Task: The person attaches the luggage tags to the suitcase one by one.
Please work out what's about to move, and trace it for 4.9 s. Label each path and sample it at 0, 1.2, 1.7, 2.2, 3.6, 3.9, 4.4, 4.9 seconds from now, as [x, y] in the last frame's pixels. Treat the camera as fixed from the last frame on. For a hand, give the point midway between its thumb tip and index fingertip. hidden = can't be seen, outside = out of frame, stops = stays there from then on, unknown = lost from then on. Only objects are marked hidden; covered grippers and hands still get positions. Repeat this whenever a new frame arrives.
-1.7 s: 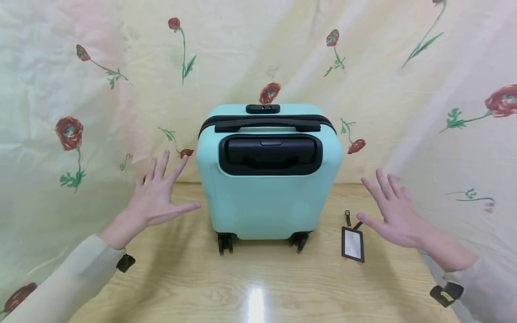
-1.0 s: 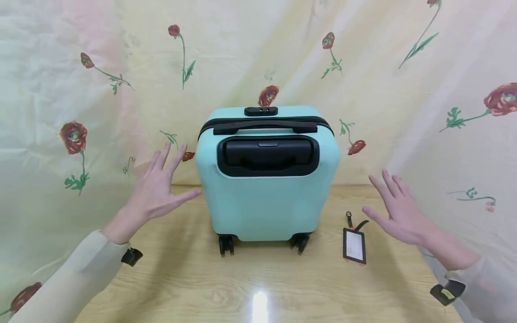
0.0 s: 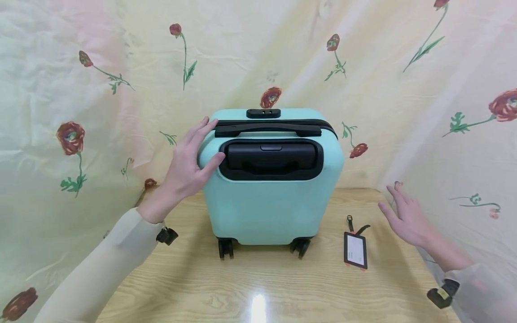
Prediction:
orange luggage tag with black strap: [355, 250] [355, 250] [355, 250] [356, 250] [364, 236] [370, 225] [372, 215] [362, 209]
right hand: [394, 193] [382, 213] [371, 226] [362, 237] [375, 218] [380, 210] [379, 198] [377, 193]

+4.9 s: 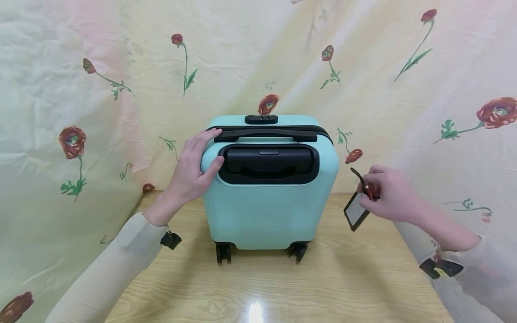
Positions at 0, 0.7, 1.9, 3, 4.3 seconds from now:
orange luggage tag with black strap: [356, 210] [342, 202] [327, 212] [310, 185] [295, 166]
left hand: [230, 144] [230, 144] [230, 144] [246, 131] [271, 129]
right hand: [371, 197] [361, 193] [344, 187] [308, 161] [290, 145]

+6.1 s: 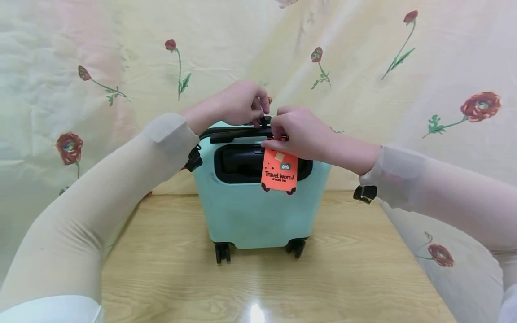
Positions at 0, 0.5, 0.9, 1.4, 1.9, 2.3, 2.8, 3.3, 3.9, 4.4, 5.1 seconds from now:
orange luggage tag with black strap: [279, 168] [282, 164] [279, 161] [276, 156] [276, 157] [276, 158] [276, 158] [278, 157] [276, 157] [275, 157] [270, 157]
left hand: [273, 114] [277, 116] [278, 119] stops
right hand: [282, 144] [288, 140] [287, 131] [286, 115] [286, 114] [285, 114] [283, 117] [282, 115] [282, 112] [279, 113] [278, 113]

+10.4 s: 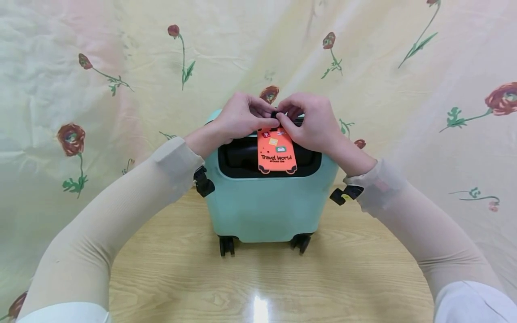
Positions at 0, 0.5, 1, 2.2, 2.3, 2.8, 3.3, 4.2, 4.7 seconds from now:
left hand: [286, 118] [287, 118] [287, 117] [282, 114] [283, 114] [286, 114] [286, 113] [285, 111] [283, 108]
right hand: [286, 113] [286, 113] [285, 113] [285, 117] [285, 117] [286, 116] [288, 110] [278, 101] [281, 97]

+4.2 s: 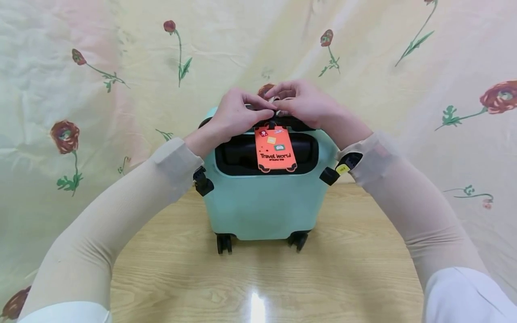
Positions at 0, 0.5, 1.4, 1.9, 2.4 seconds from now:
right hand: [276, 99] [279, 95] [286, 91] [281, 98] [284, 96]

